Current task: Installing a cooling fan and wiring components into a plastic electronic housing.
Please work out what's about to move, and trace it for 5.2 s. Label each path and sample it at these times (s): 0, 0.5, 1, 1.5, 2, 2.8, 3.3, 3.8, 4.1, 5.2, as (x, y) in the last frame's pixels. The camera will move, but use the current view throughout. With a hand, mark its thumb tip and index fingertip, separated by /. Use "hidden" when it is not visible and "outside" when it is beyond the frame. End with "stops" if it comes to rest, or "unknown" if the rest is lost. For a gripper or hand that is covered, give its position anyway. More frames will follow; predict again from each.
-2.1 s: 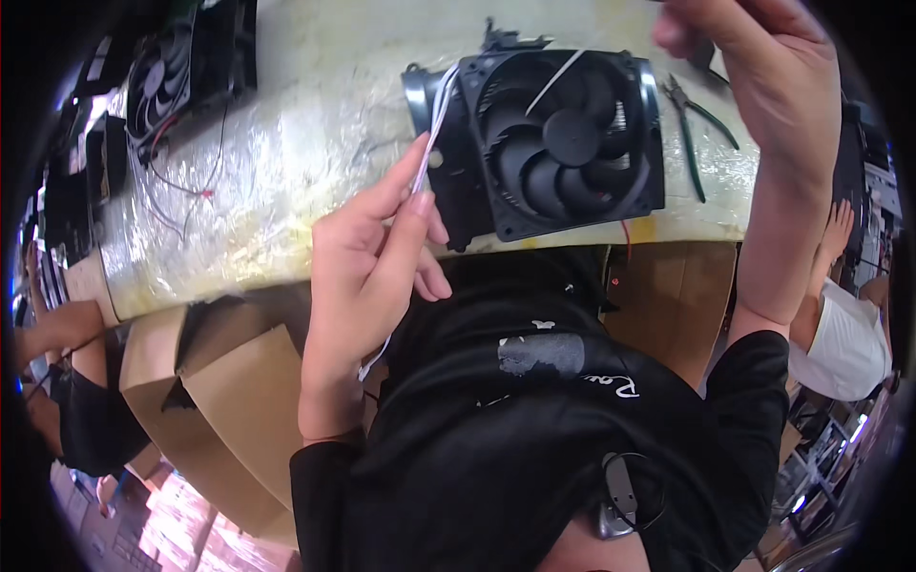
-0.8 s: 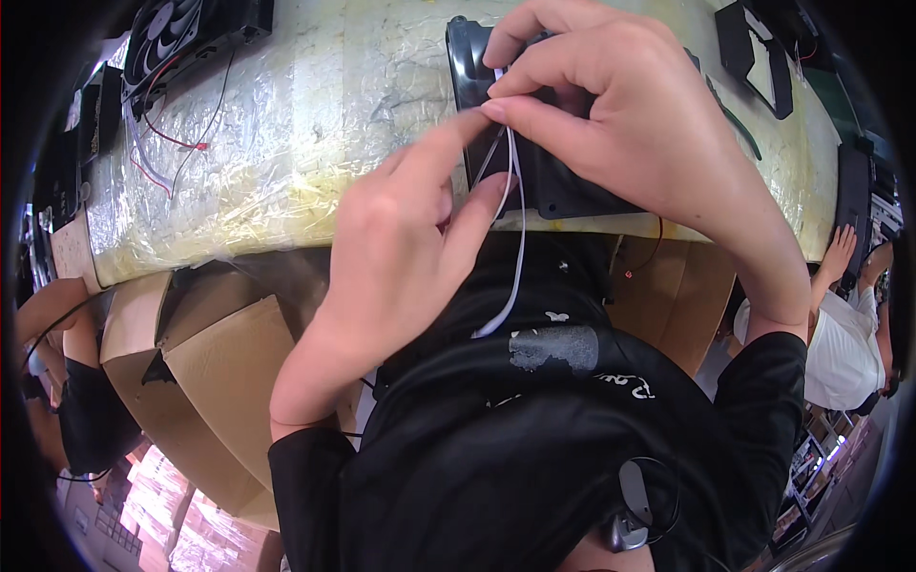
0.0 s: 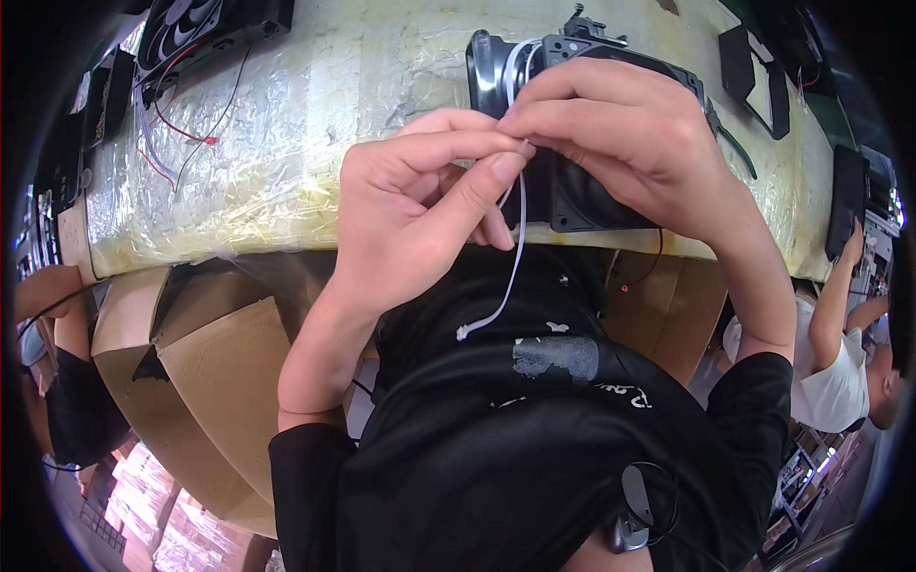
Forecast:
white zip tie: (524, 147) (528, 145) (525, 144) (525, 147) (524, 163) (536, 152) (539, 148) (522, 148) (486, 123) (449, 127)
green-handled cutting pliers: (731, 140) (731, 140) (731, 140) (731, 140) (731, 140) (731, 140) (731, 140) (731, 140) (731, 140) (586, 171)
left hand: (508, 165)/(524, 151) (502, 164)/(491, 105) (505, 161)/(495, 106) (506, 163)/(497, 107) (509, 164)/(499, 108) (514, 153)/(481, 97) (516, 176)/(524, 154) (512, 147)/(520, 137) (487, 154)/(498, 132) (480, 142)/(480, 137)
right hand: (554, 139)/(526, 120) (551, 127)/(500, 83) (550, 125)/(503, 84) (543, 123)/(495, 88) (545, 114)/(560, 125) (545, 128)/(540, 101) (572, 159)/(574, 142) (598, 310)/(609, 294) (785, 162)/(790, 143) (683, 229)/(604, 126)

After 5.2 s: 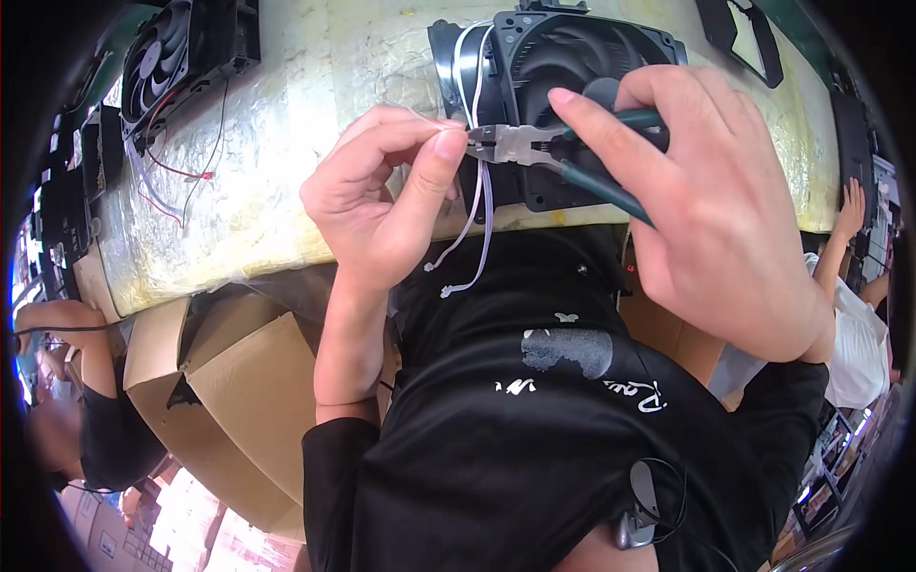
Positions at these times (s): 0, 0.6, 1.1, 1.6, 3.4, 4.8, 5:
black cooling fan and heatsink assembly: (572, 86) (572, 86) (572, 86) (602, 101) (771, 262) (652, 139) (650, 146)
white zip tie: (441, 126) (466, 136) (496, 139) hidden hidden hidden hidden
green-handled cutting pliers: (558, 149) (558, 160) (770, 139) (712, 133) stops
black plastic housing: hidden hidden hidden hidden (520, 32) (467, 63) (450, 63)
left hand: (453, 138)/(451, 133) (454, 117)/(456, 121) (342, 264)/(341, 264) (366, 305)/(352, 296) outside/(387, 12) (434, 156)/(394, 101) (426, 142)/(395, 95)
right hand: (677, 193)/(568, 99) (641, 203)/(576, 123) (746, 147)/(757, 127) (576, 193)/(535, 123) (817, 274)/(791, 216) (721, 191)/(681, 168) (734, 198)/(689, 154)

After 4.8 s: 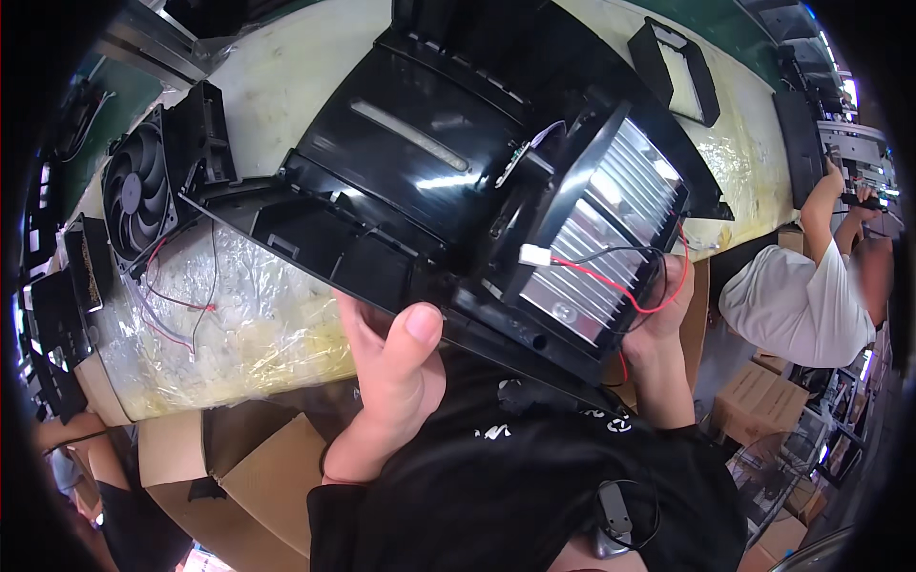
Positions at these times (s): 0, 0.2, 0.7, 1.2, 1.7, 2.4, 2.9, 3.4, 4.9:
black cooling fan and heatsink assembly: (601, 236) (600, 237) (586, 225) (561, 206) (529, 163) outside outside outside hidden
black plastic housing: (429, 172) (414, 174) (413, 176) (428, 224) (431, 225) outside outside outside hidden
black cooling fan and heatsink assembly: outside outside outside outside outside outside outside outside (834, 234)
left hand: (428, 309)/(376, 234) (420, 300)/(375, 228) (338, 254)/(387, 207) (296, 195)/(376, 159) (454, 256)/(469, 189) outside unknown
right hand: (667, 255)/(630, 243) (680, 254)/(636, 225) (649, 239)/(614, 225) (687, 358)/(611, 294) (652, 80)/(602, 83) outside unknown

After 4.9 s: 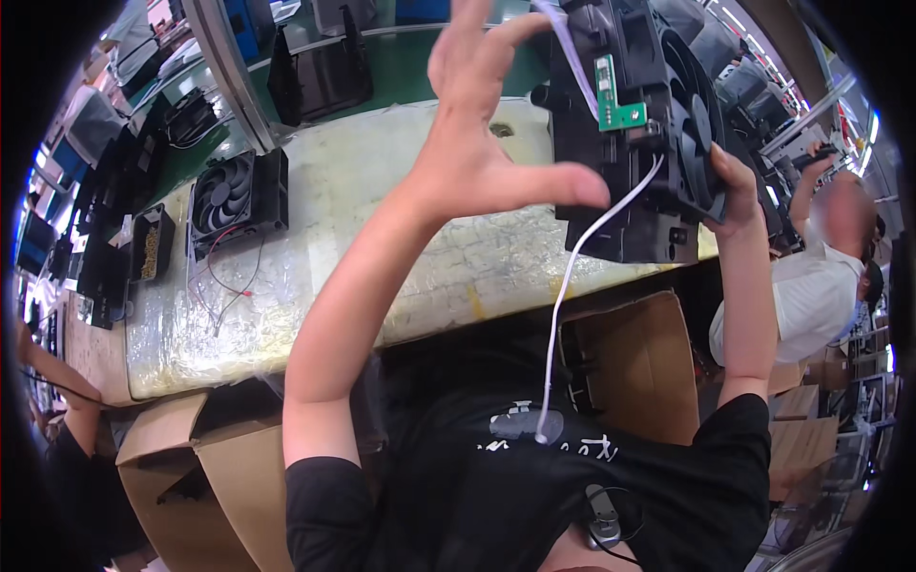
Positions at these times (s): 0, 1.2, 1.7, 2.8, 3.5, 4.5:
black cooling fan and heatsink assembly: (637, 129) (593, 261) (484, 234) stops
left hand: (589, 177)/(521, 10) (506, 279)/(501, 243) (423, 234)/(397, 208) (393, 243)/(395, 230) (395, 257)/(397, 236) unknown
right hand: (718, 146)/(661, 135) (614, 285)/(586, 277) (519, 313)/(484, 308) (597, 88)/(592, 90) (585, 105)/(584, 109) (588, 106)/(587, 109)

